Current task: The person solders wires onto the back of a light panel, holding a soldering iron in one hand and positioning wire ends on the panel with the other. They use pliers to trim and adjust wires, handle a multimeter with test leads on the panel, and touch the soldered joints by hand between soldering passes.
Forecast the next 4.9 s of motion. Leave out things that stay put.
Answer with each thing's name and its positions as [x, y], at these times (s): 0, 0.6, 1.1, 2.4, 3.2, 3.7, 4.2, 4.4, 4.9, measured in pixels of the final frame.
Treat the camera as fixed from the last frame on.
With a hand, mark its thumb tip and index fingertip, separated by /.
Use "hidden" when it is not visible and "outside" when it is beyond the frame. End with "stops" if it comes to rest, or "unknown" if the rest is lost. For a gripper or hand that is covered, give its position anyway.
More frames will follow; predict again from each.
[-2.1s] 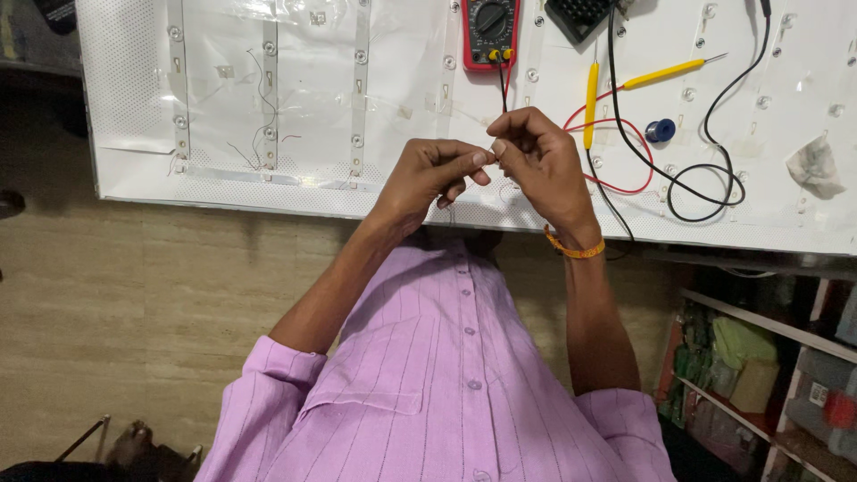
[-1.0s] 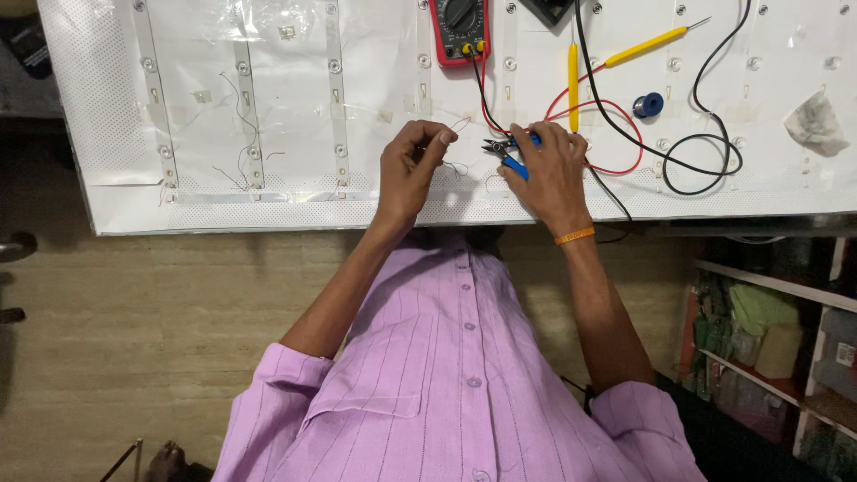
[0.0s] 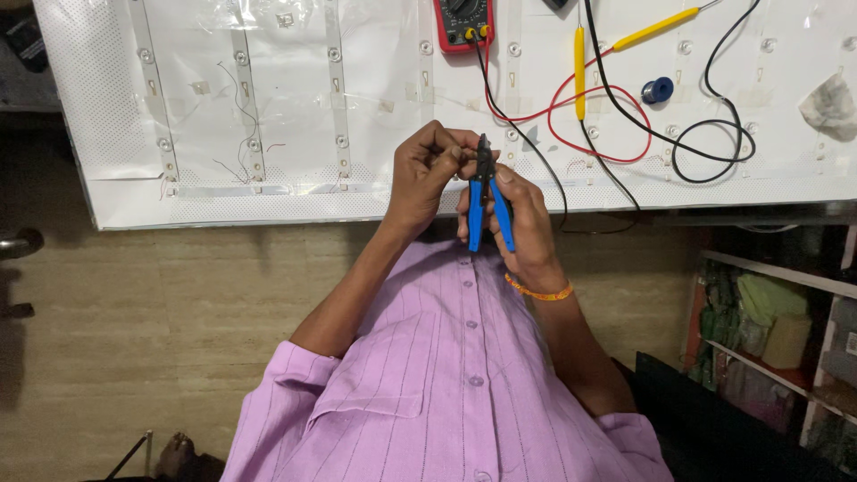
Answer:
blue-handled cutting pliers: [486, 191] [517, 132] [534, 128] [492, 173] [481, 178] [507, 161] [584, 185] [567, 197] [573, 230]
short thin red wire piece: [466, 151] [472, 145] [425, 130] [463, 146] [443, 133] [455, 140] [521, 188] [525, 194] [548, 206]
longer thin red wire piece: [498, 137] [488, 136] [474, 128] stops
left hand: [459, 145]/[460, 155] [466, 145]/[473, 155] [422, 130]/[431, 138] [456, 149]/[466, 141] [444, 129]/[437, 135] [450, 135]/[448, 144] [512, 191]/[508, 198] [517, 195]/[516, 199] [536, 210]/[541, 200]
right hand: [506, 172]/[468, 171] [486, 138]/[506, 117] [506, 131]/[521, 118] [487, 184]/[486, 148] [471, 186]/[479, 167] [490, 160]/[505, 141] [545, 178]/[571, 173] [535, 185]/[556, 185] [550, 212]/[567, 212]

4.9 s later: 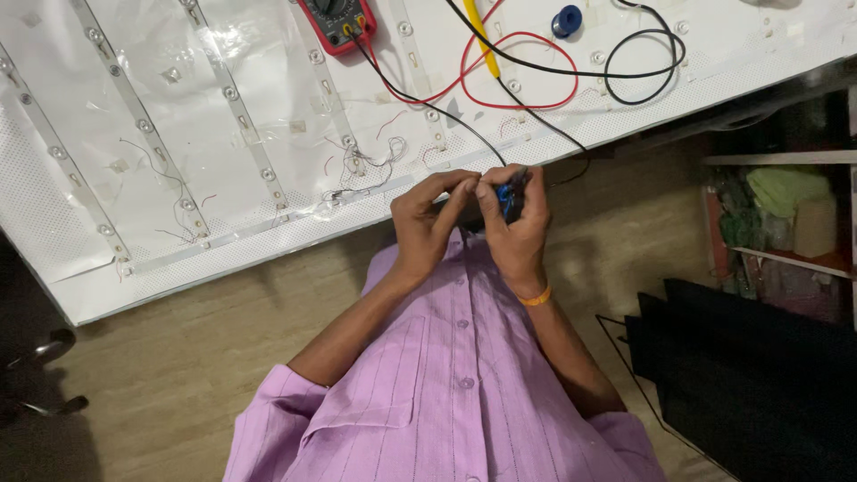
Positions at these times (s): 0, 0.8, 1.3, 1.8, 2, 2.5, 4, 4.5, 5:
blue-handled cutting pliers: [509, 195] [651, 246] [671, 268] [649, 290] [707, 307] [674, 286] [664, 287] [658, 297] [654, 306]
short thin red wire piece: [478, 179] [625, 222] [648, 249] [636, 289] [601, 264] [659, 272] [635, 271] [634, 295] [629, 281]
left hand: [469, 187]/[472, 174] [616, 221]/[617, 219] [642, 251]/[641, 244] [631, 278]/[624, 270] [606, 259]/[602, 259] [652, 271]/[648, 264] [632, 276]/[632, 270] [628, 305]/[629, 302] [618, 281]/[621, 281]
right hand: [481, 185]/[498, 180] [633, 236]/[642, 217] [651, 258]/[662, 242] [631, 280]/[651, 281] [675, 276]/[693, 289] [647, 272]/[668, 268] [642, 276]/[643, 270] [644, 294]/[639, 287] [626, 298]/[636, 292]

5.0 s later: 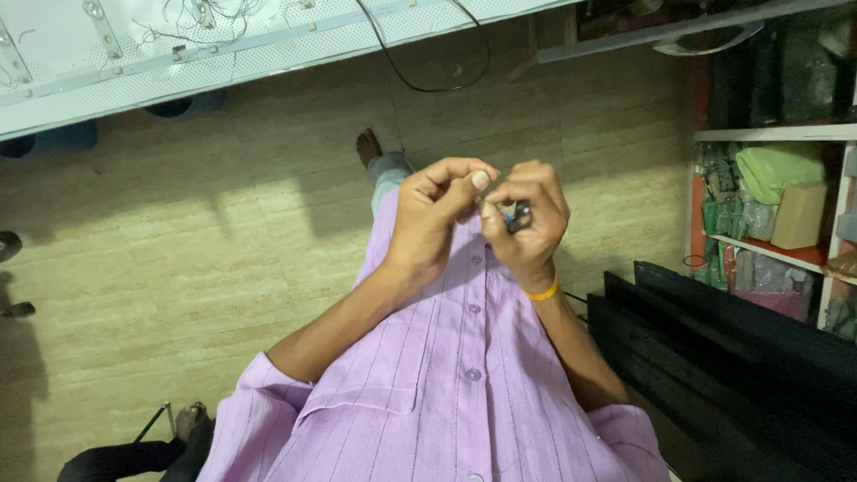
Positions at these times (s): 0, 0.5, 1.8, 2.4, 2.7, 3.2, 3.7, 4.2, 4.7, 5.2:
blue-handled cutting pliers: [517, 214] [523, 218] [507, 238] [519, 196] [511, 197] [509, 200] [553, 221] [536, 187] [440, 110] outside
short thin red wire piece: [493, 181] [479, 174] [455, 166] [491, 168] [487, 175] [488, 178] [449, 178] [464, 170] [366, 147] [226, 42]
left hand: [478, 179]/[484, 181] [464, 176]/[467, 175] [450, 166]/[452, 166] [484, 172]/[484, 169] [483, 174]/[481, 171] [481, 179]/[477, 176] [448, 175]/[443, 174] [466, 175]/[457, 169] [365, 153]/[355, 152] [229, 45]/[221, 44]
right hand: [486, 201]/[501, 197] [501, 196]/[508, 180] [485, 245]/[493, 201] [498, 180]/[509, 159] [484, 184]/[499, 162] [483, 190]/[499, 173] [531, 181]/[546, 202] [503, 173]/[523, 177] [407, 116]/[415, 95] [286, 40]/outside

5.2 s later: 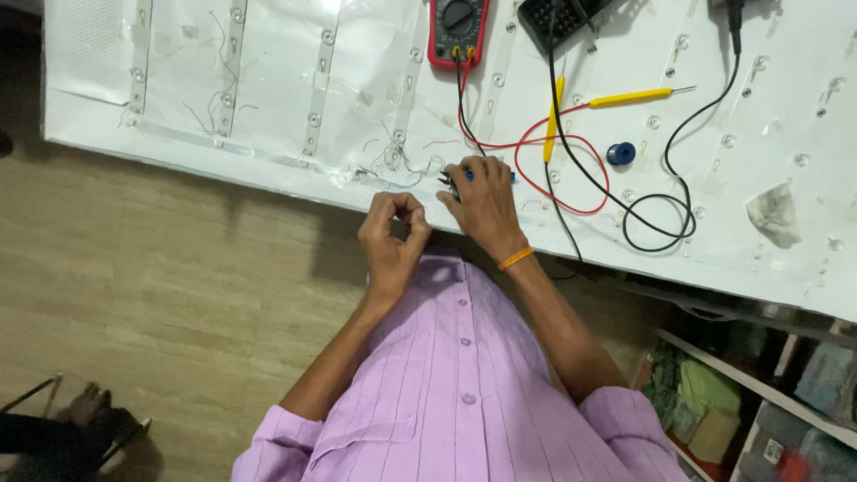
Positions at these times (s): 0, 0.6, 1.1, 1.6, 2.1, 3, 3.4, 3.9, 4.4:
green and black soldering iron: [552, 13] [552, 13] [686, 52] [611, 271] [599, 249] [583, 235] stops
short thin red wire piece: [419, 210] [457, 176] [476, 174] [571, 172] [575, 170] stops
left hand: [420, 213]/[415, 209] [449, 184]/[441, 180] [474, 177]/[468, 173] [568, 174]/[566, 169] stops
right hand: [438, 196]/[448, 170] [546, 54]/[604, 15] [684, 53]/[701, 22] [611, 251]/[628, 237] [596, 233]/[618, 226] [576, 221]/[592, 210] stops

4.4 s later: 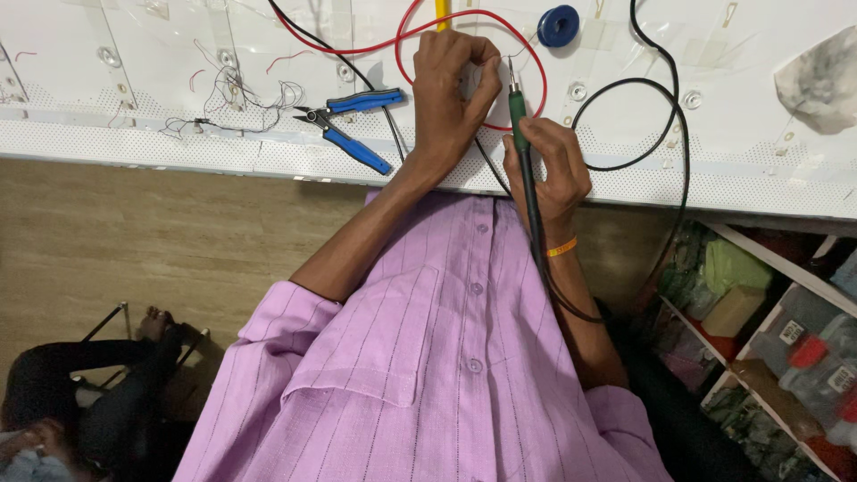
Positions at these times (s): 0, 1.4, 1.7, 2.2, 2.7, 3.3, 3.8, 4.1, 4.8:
green and black soldering iron: [522, 149] [522, 149] [524, 150] [522, 149] [524, 149] [550, 157] [544, 160] [543, 159] [531, 151]
left hand: [495, 65]/[490, 59] [498, 68]/[492, 60] [498, 69]/[487, 57] [498, 67]/[492, 58] [501, 67]/[494, 59] [494, 72]/[492, 57] [491, 50]/[483, 38] [493, 55]/[489, 43] [501, 63]/[494, 54]
right hand: [508, 138]/[525, 124] [510, 140]/[525, 128] [511, 140]/[524, 128] [511, 141]/[524, 126] [511, 140]/[526, 128] [534, 145]/[559, 135] [529, 148]/[554, 139] [529, 147]/[554, 138] [515, 140]/[534, 129]

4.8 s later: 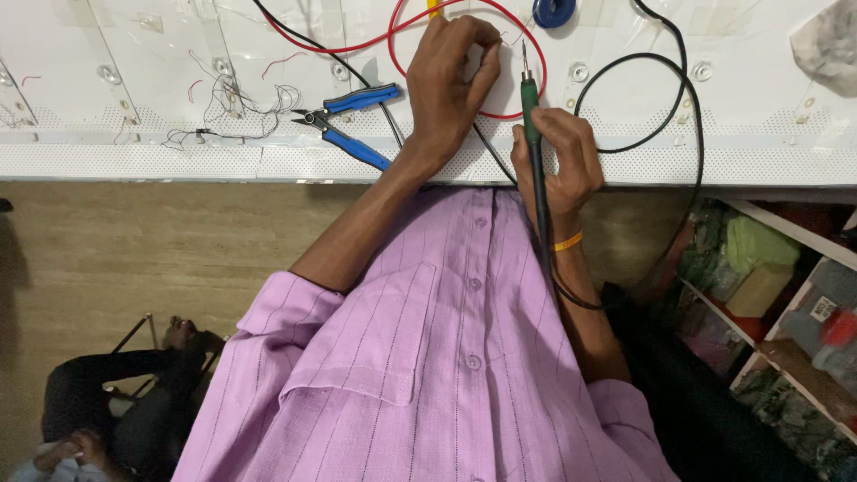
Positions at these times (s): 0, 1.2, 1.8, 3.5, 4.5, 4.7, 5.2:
green and black soldering iron: [534, 138] [525, 134] [524, 133] hidden hidden outside [832, 170]
short thin red wire piece: [505, 43] [502, 37] [502, 38] [556, 163] [714, 137] [704, 126] [674, 92]
left hand: [497, 49]/[489, 40] [494, 45]/[487, 39] [495, 45]/[486, 39] [539, 152]/[535, 149] [687, 140]/[687, 129] [638, 125]/[644, 112] [625, 94]/[641, 65]

